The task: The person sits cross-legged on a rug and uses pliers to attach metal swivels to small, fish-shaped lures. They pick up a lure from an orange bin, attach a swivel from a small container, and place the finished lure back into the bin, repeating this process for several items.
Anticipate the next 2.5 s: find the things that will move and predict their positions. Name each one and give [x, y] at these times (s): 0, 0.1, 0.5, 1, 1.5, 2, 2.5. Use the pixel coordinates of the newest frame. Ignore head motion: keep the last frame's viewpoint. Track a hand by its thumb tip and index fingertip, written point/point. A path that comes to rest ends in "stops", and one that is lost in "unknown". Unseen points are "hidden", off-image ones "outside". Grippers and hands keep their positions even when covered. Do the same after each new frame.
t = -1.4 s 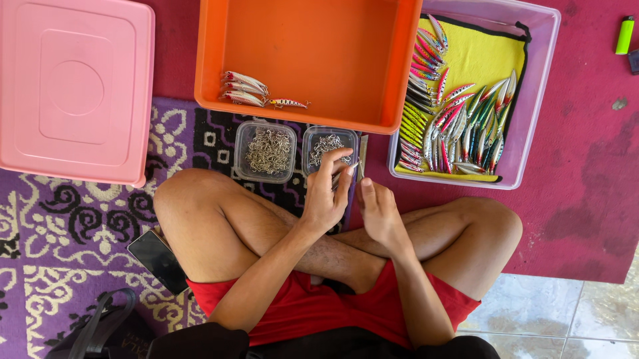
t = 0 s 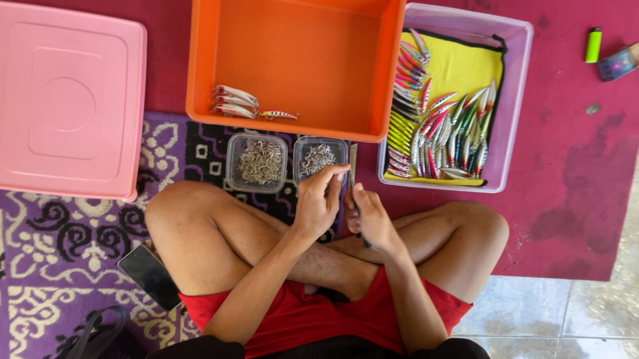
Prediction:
black-handled metal pliers: [356, 212] [357, 210] [358, 201] [343, 196] [352, 197] [315, 200] [335, 195]
small silver-white fish lure: [335, 176] [335, 176] [334, 180] [327, 178] [296, 156] [278, 152] [283, 155]
left hand: [339, 173]/[352, 166] [336, 178]/[345, 160] [336, 172]/[353, 164] [331, 171]/[336, 154] [303, 157]/[308, 142] [285, 146]/[286, 133] [293, 148]/[291, 136]
right hand: [358, 181]/[349, 208] [350, 181]/[351, 204] [357, 178]/[351, 202] [349, 179]/[337, 200] [338, 212]/[350, 209] [304, 212]/[317, 200] [327, 203]/[340, 195]

